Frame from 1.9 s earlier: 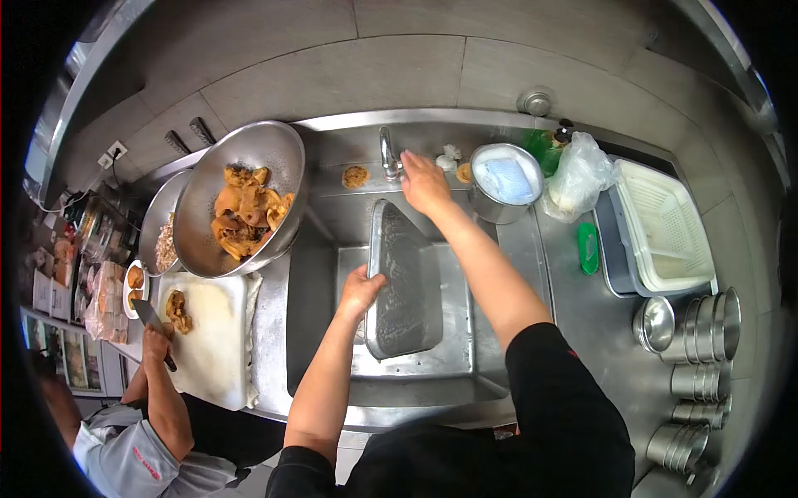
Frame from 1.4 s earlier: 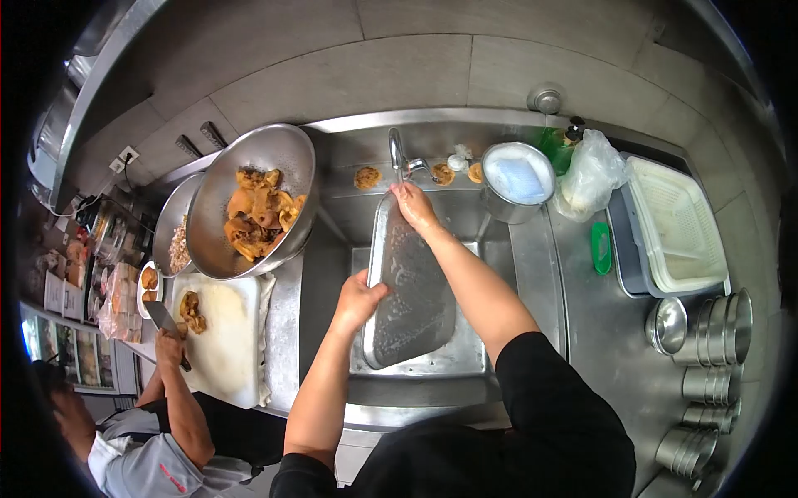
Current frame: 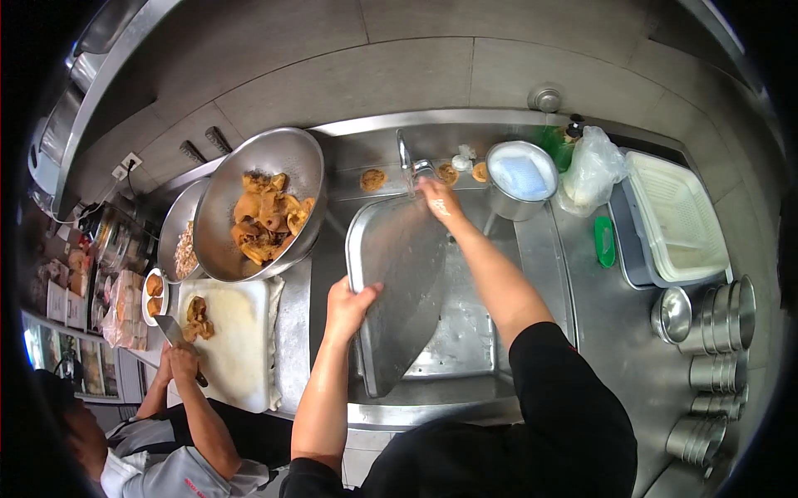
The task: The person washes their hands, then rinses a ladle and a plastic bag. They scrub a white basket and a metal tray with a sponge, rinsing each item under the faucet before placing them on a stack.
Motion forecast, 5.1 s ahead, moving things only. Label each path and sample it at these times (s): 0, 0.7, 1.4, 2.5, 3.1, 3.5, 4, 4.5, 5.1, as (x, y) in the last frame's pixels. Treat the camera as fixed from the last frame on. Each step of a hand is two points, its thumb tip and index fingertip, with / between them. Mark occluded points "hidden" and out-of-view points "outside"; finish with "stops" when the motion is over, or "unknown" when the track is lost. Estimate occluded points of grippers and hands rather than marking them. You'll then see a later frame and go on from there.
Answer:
rectangular metal tray: (397, 286) (419, 278) (428, 299) (425, 299) (409, 302) (404, 300) (409, 287) (385, 315) (353, 318)
left hand: (379, 284)/(377, 277) (383, 294)/(384, 288) (411, 367)/(409, 361) (414, 208)/(405, 216) (381, 256)/(370, 263) (362, 275)/(355, 281) (351, 278)/(352, 288) (321, 307)/(324, 314) (307, 337)/(304, 344)
right hand: (422, 175)/(418, 183) (384, 246)/(391, 226) (453, 226)/(435, 245) (467, 292)/(463, 276) (445, 252)/(448, 245) (404, 226)/(406, 227) (369, 314)/(366, 320) (418, 253)/(417, 255) (433, 179)/(440, 174)

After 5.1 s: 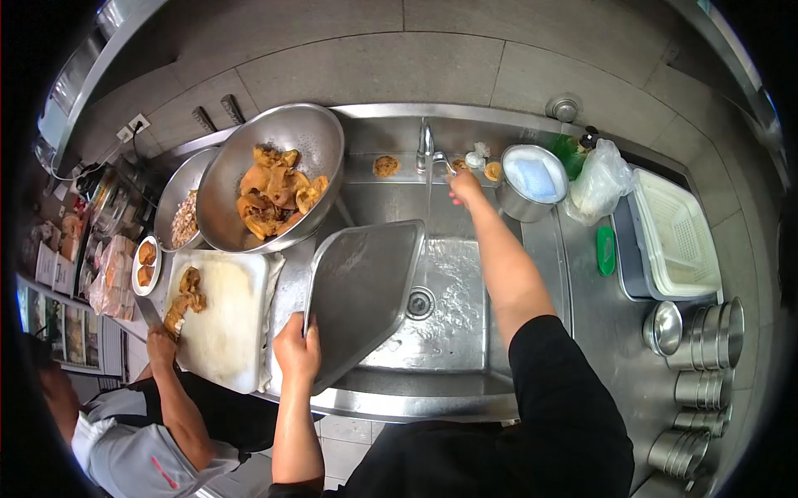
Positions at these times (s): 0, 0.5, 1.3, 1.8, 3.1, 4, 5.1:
rectangular metal tray: (362, 299) (373, 303) (462, 290) (574, 309) (636, 275) (635, 248) (635, 248)
gray tub with nested white baskets: (668, 234) (668, 234) (679, 241) (684, 225) (687, 233) (678, 219) (678, 219)
left hand: (312, 315)/(307, 322) (289, 361)/(287, 361) (338, 330)/(330, 312) (475, 297)/(439, 271) (636, 238)/(624, 229) (555, 296)/(546, 298) (416, 215)/(414, 236)
right hand: (447, 172)/(454, 168) (474, 197)/(470, 194) (655, 278)/(661, 259) (708, 243)/(710, 227) (698, 264)/(703, 247) (665, 259)/(677, 240) (408, 171)/(411, 173)

